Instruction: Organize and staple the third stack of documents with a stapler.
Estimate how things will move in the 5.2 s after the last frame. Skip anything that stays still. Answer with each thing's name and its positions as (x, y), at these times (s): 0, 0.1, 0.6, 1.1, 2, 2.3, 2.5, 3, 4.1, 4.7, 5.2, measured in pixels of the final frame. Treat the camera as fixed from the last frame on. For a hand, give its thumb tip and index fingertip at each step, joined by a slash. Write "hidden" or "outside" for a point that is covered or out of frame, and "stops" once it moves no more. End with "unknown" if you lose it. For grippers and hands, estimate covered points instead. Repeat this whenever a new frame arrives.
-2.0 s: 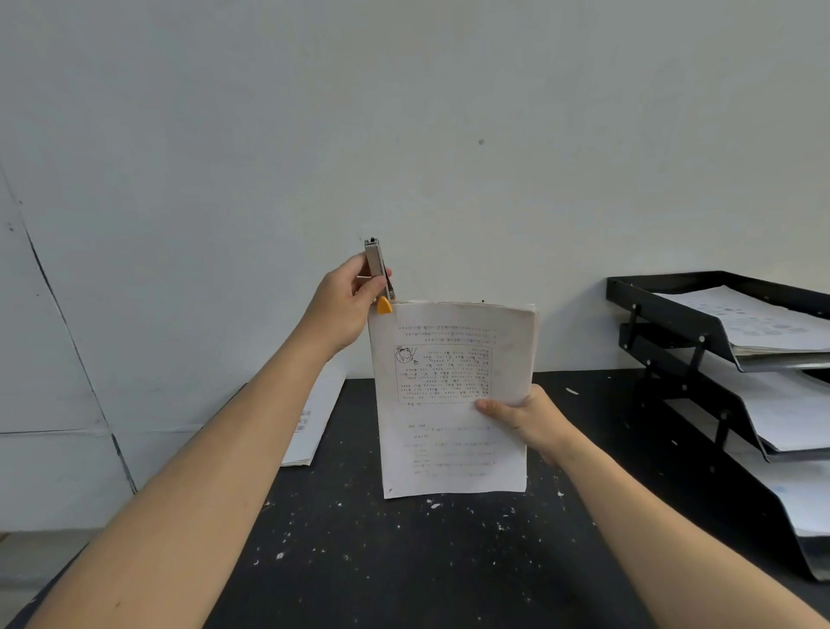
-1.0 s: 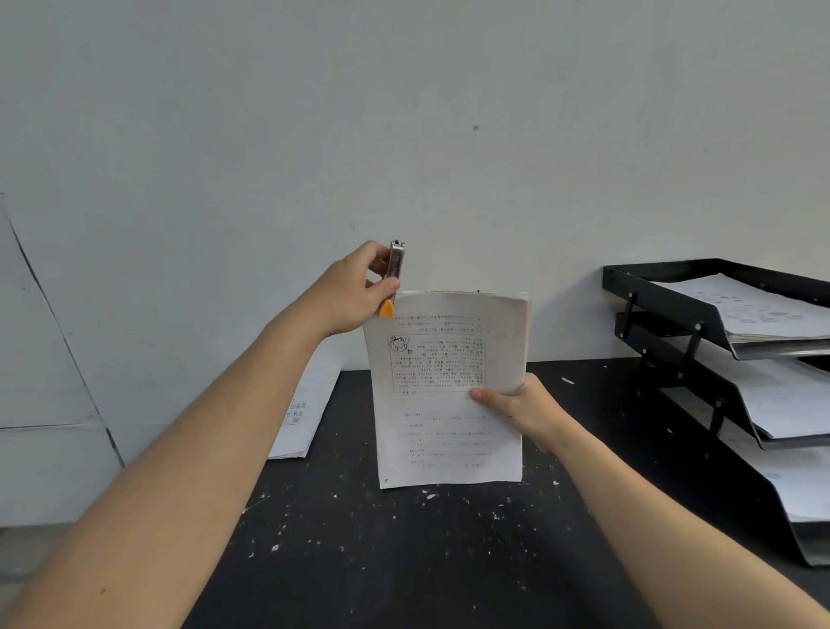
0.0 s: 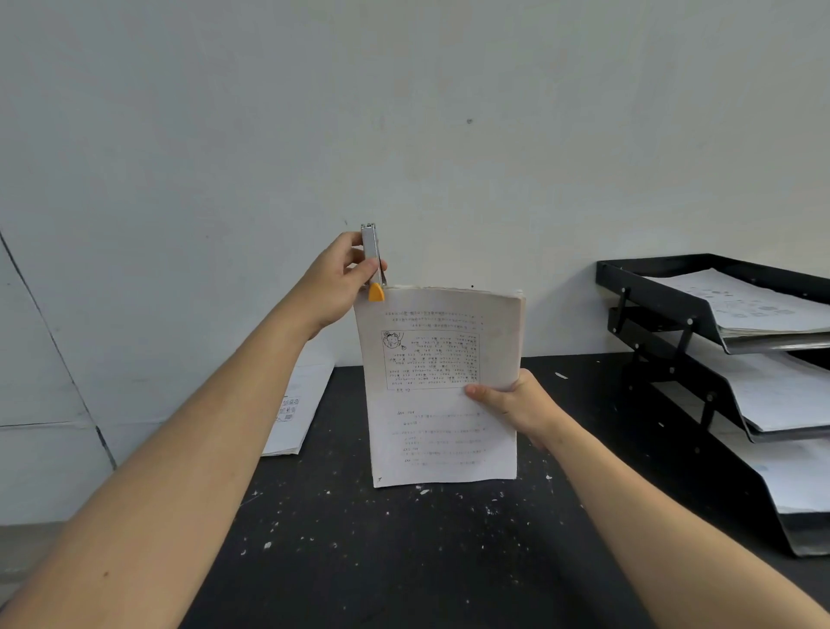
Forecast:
silver and orange stapler: (373, 262) (374, 265) (383, 271) (387, 272) (364, 258) (356, 251) (363, 247) (357, 252) (348, 374) (360, 468) (360, 468)
paper stack with boxed text on its cover: (440, 385) (440, 386) (442, 386) (443, 386) (443, 391) (443, 392) (442, 393) (443, 400) (466, 398) (485, 381) (528, 349)
left hand: (373, 258)/(379, 246) (375, 261)/(383, 253) (385, 273)/(390, 257) (385, 272)/(398, 254) (382, 253)/(372, 264) (367, 247)/(366, 261) (363, 248)/(368, 268) (359, 253)/(366, 272) (358, 369)/(350, 386) (389, 372)/(414, 410) (473, 349)/(479, 333)
right hand: (467, 388)/(462, 374) (467, 387)/(462, 374) (467, 388)/(462, 374) (467, 388)/(464, 372) (468, 389)/(462, 375) (468, 389)/(461, 375) (468, 390)/(462, 376) (469, 392)/(461, 380) (492, 387)/(485, 372) (513, 375)/(505, 358) (565, 353)/(560, 342)

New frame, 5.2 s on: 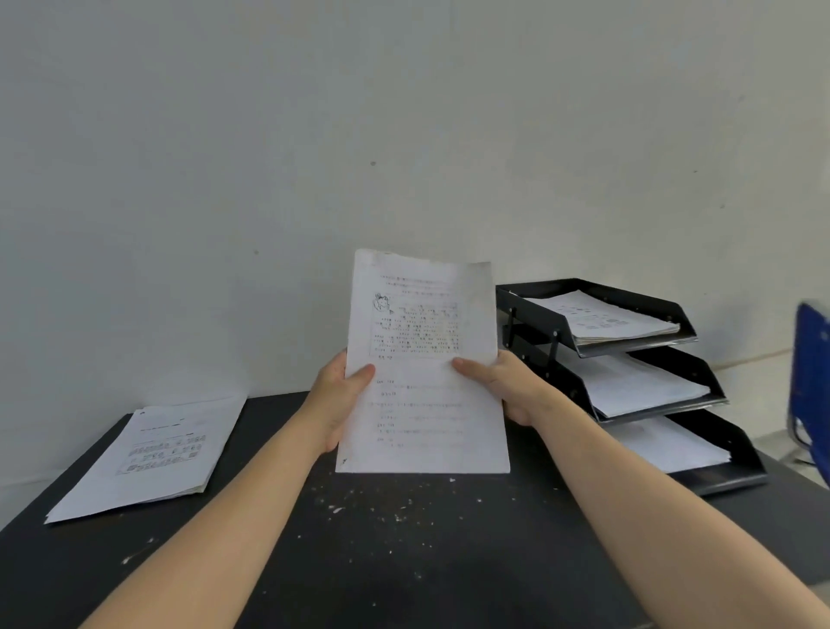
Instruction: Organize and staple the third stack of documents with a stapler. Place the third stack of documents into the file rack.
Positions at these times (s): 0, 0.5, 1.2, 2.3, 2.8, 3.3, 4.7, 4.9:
paper stack with boxed text on its cover: (423, 363) (468, 325) (634, 393) (688, 394) (635, 375) (626, 379) hidden hidden
left hand: (375, 367)/(380, 352) (432, 343)/(432, 326) (545, 397)/(543, 384) (608, 404)/(598, 409) (507, 412)/(508, 413) (482, 412)/(485, 412) (150, 454)/(100, 452) (144, 449)/(89, 453)
right hand: (452, 364)/(450, 356) (556, 325)/(529, 328) (666, 418)/(662, 402) (720, 416)/(723, 409) (648, 384)/(648, 380) (641, 372)/(666, 392) (212, 439)/(229, 444) (207, 441)/(223, 443)

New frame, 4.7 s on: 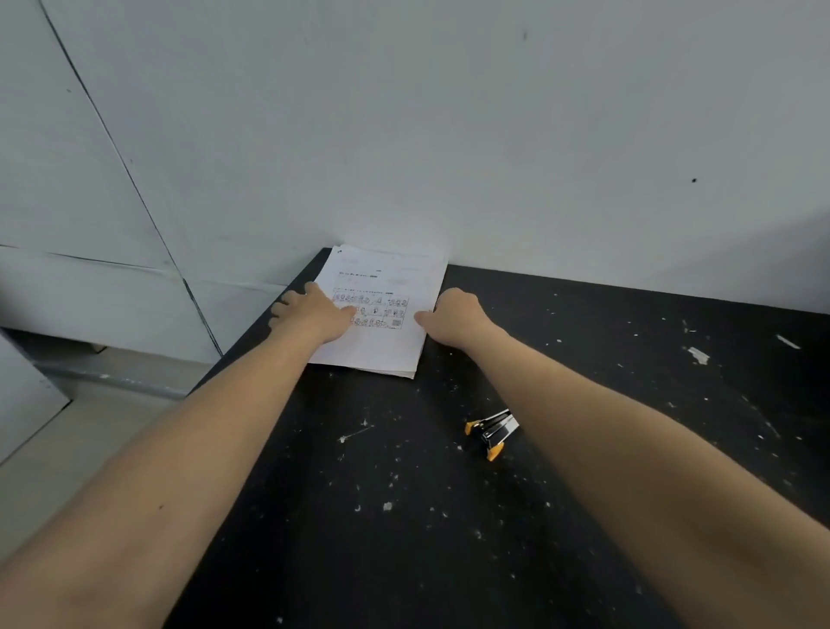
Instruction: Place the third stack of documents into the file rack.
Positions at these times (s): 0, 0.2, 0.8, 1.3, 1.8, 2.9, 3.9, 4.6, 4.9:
paper stack with a picture grid on its cover: (373, 309) (376, 312) (378, 307) (655, 218) outside outside outside outside outside
left hand: (354, 309)/(307, 290) (347, 300)/(297, 288) (339, 303)/(339, 290) (501, 247)/(506, 206) (715, 284)/(717, 262) (721, 286)/(703, 286) (674, 337)/(676, 312) (648, 384)/(662, 365) (628, 349)/(645, 359)
right hand: (421, 314)/(436, 324) (412, 312)/(428, 319) (421, 327)/(434, 330) (645, 222)/(630, 218) outside (777, 186)/outside (775, 421)/(740, 383) (759, 423)/(742, 376) (758, 407)/(741, 378)

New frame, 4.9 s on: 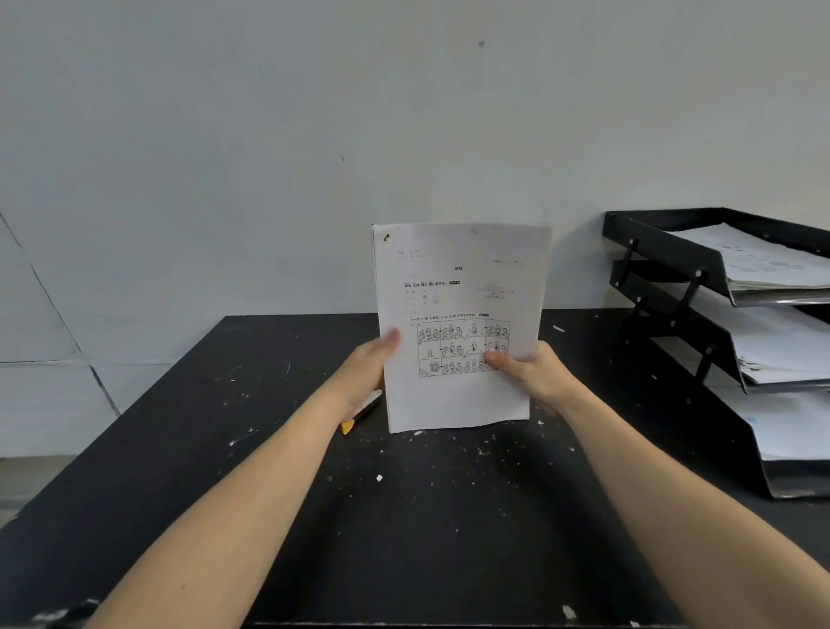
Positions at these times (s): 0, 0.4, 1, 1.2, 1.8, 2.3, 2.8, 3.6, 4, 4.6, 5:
silver and orange stapler: (363, 411) (367, 401) (323, 209) (348, 183) (398, 195) (405, 204) (406, 225) (391, 172) (387, 174) (366, 191) (346, 314)
paper stack with a picture grid on its cover: (459, 326) (459, 330) (457, 336) (457, 336) (455, 335) (454, 334) (455, 332) (453, 341) (452, 341) (456, 341) (458, 336)
left hand: (399, 331)/(420, 339) (364, 417)/(351, 407) (310, 181)/(331, 196) (340, 144)/(352, 172) (404, 159)/(398, 192) (422, 175)/(409, 193) (414, 195)/(398, 214) (393, 166)/(390, 195) (388, 168)/(390, 196) (320, 149)/(344, 178) (343, 257)/(354, 270)

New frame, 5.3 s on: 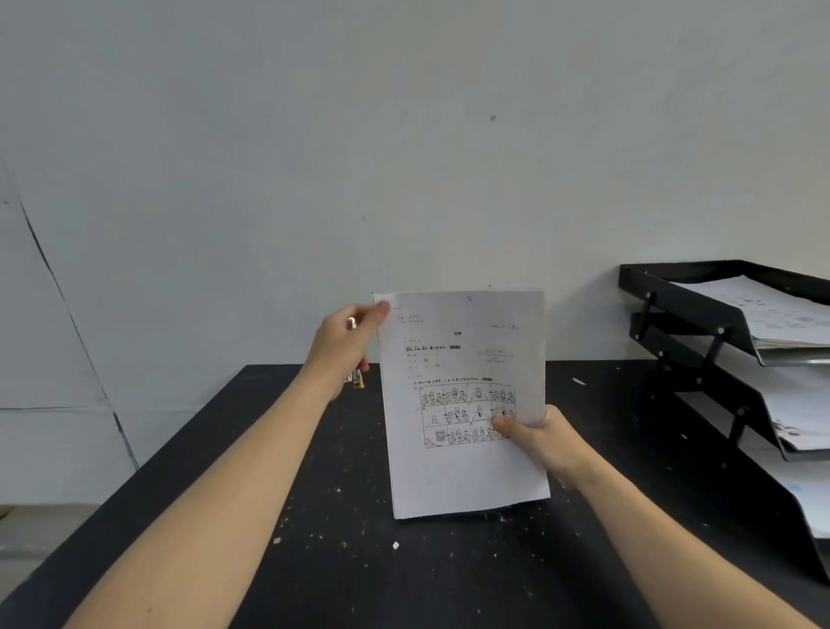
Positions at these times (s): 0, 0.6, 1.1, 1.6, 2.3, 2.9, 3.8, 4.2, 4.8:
silver and orange stapler: (357, 357) (363, 348) (368, 347) (367, 362) (388, 460) (388, 445) stops
paper stack with a picture grid on its cover: (463, 401) (461, 401) (464, 401) (467, 403) (503, 393) (523, 380) (563, 348) (590, 350) outside
left hand: (380, 298)/(381, 320) (400, 313)/(395, 317) (402, 311)/(396, 319) (375, 326)/(392, 330) (425, 385)/(426, 403) (476, 384)/(479, 365) (535, 367)/(532, 351) (551, 349)/(548, 336) (808, 486)/(808, 491)
right hand: (495, 421)/(486, 411) (493, 422)/(484, 414) (495, 423)/(486, 414) (499, 424)/(490, 415) (534, 416)/(523, 405) (594, 364)/(564, 378) (618, 382)/(616, 382) (658, 381)/(657, 382) outside

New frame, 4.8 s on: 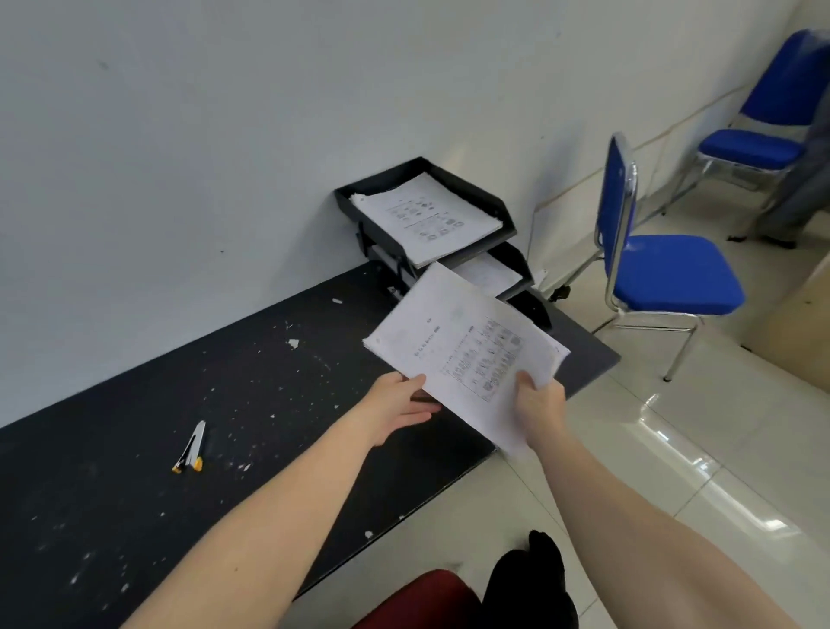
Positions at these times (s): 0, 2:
paper stack with a picture grid on its cover: (467, 350) (474, 329)
left hand: (428, 381)/(432, 379) (406, 376)/(415, 376)
right hand: (525, 376)/(524, 379) (492, 337)/(501, 324)

